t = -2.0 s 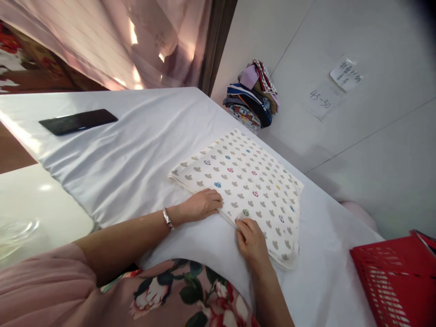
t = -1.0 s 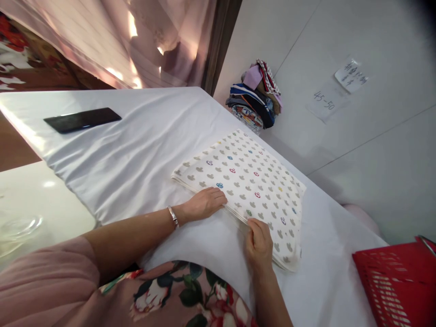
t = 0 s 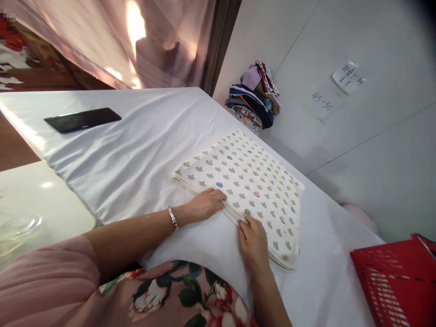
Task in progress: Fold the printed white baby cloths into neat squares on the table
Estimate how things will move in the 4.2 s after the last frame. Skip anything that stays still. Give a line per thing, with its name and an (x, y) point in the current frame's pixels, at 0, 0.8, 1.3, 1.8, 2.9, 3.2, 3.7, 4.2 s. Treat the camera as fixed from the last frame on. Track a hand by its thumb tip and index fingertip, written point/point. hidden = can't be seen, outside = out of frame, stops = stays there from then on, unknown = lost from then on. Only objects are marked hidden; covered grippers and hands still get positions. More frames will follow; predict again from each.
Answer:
left hand: (224, 207)/(221, 211) (220, 207)/(220, 213) (224, 211)/(222, 216) (222, 207)/(226, 208) (220, 208)/(223, 209) (219, 210)/(221, 211) (215, 213)/(215, 215) (214, 213)/(217, 215)
right hand: (243, 228)/(238, 223) (244, 231)/(237, 229) (243, 230)/(238, 223) (244, 229)/(237, 220) (247, 232)/(238, 223) (248, 238)/(238, 225) (247, 240)/(237, 230) (228, 231)/(222, 224)

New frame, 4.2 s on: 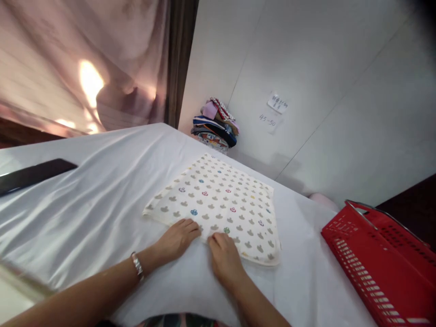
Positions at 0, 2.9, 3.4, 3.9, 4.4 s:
right hand: (214, 250)/(207, 245) (222, 208)/(222, 197) (199, 233)/(198, 218) (174, 228)/(168, 224) (173, 229)/(166, 224)

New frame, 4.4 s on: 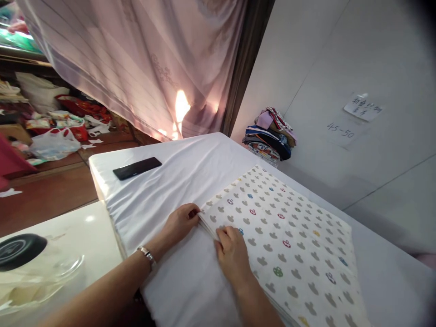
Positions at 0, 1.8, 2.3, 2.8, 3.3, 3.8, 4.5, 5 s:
white mushroom-print baby cloth: (281, 231) (278, 224) (273, 217) stops
left hand: (196, 216)/(200, 214) (216, 220)/(221, 209) (217, 219)/(222, 207) unknown
right hand: (220, 241)/(214, 233) (233, 264)/(226, 256) outside outside (379, 326)/(369, 311) (376, 326)/(366, 312) outside/(368, 311) outside/(371, 312)

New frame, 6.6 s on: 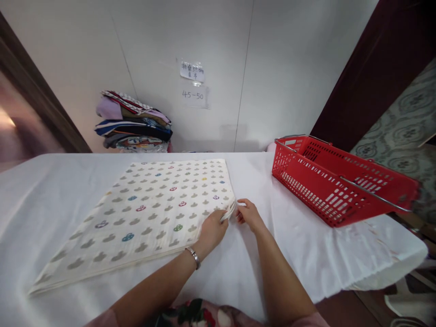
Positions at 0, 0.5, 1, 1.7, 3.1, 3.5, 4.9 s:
white mushroom-print baby cloth: (162, 200) (162, 200) (163, 202) (169, 203) (176, 202) stops
left hand: (225, 220)/(230, 216) (227, 226)/(235, 219) (219, 219)/(220, 210) (225, 234)/(226, 220) (72, 284)/(73, 261) (135, 251)/(133, 230) (111, 221)/(103, 215)
right hand: (237, 208)/(236, 202) (231, 208)/(234, 214) (235, 218)/(235, 217) (237, 220)/(236, 221) unknown

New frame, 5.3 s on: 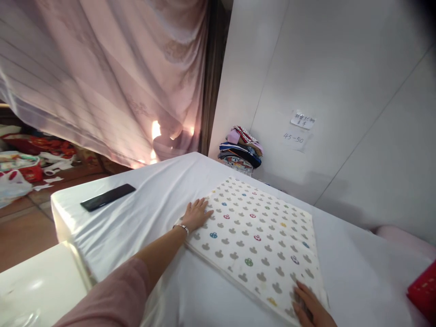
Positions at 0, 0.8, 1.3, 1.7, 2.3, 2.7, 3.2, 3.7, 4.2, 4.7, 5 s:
white mushroom-print baby cloth: (253, 228) (253, 228) (253, 228) (253, 228) (253, 228) (253, 228) (253, 228) (248, 218) (251, 219) (248, 227) (240, 249)
left hand: (212, 211)/(208, 202) (221, 203)/(217, 195) (220, 202)/(216, 193) (220, 202)/(218, 194) (219, 203)/(216, 195) (219, 202)/(216, 195) (214, 205)/(217, 201) (198, 251)/(207, 235) (184, 235)/(197, 232) (170, 244)/(184, 248) (144, 275)/(163, 272)

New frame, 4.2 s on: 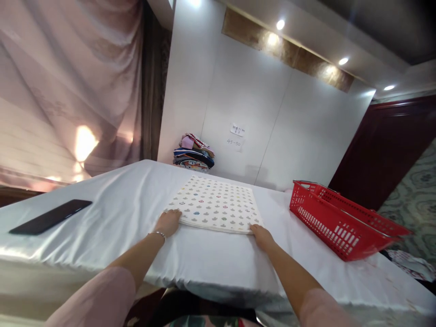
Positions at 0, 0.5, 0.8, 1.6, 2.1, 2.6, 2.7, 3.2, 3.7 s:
white mushroom-print baby cloth: (217, 202) (217, 206) (216, 220) (215, 218) (213, 224) stops
left hand: (173, 220)/(181, 218) (166, 227)/(177, 228) (152, 252)/(165, 247) (187, 187)/(184, 187) (194, 189)/(191, 190) (195, 187)/(193, 189) (195, 187)/(193, 189) (193, 186)/(192, 187) (190, 185)/(190, 185)
right hand: (257, 235)/(249, 230) (267, 245)/(259, 243) (275, 269)/(268, 271) (267, 211)/(260, 210) (249, 204)/(247, 204) (248, 201)/(249, 203) (248, 201)/(249, 204) (248, 201)/(248, 202) (225, 196)/(224, 196)

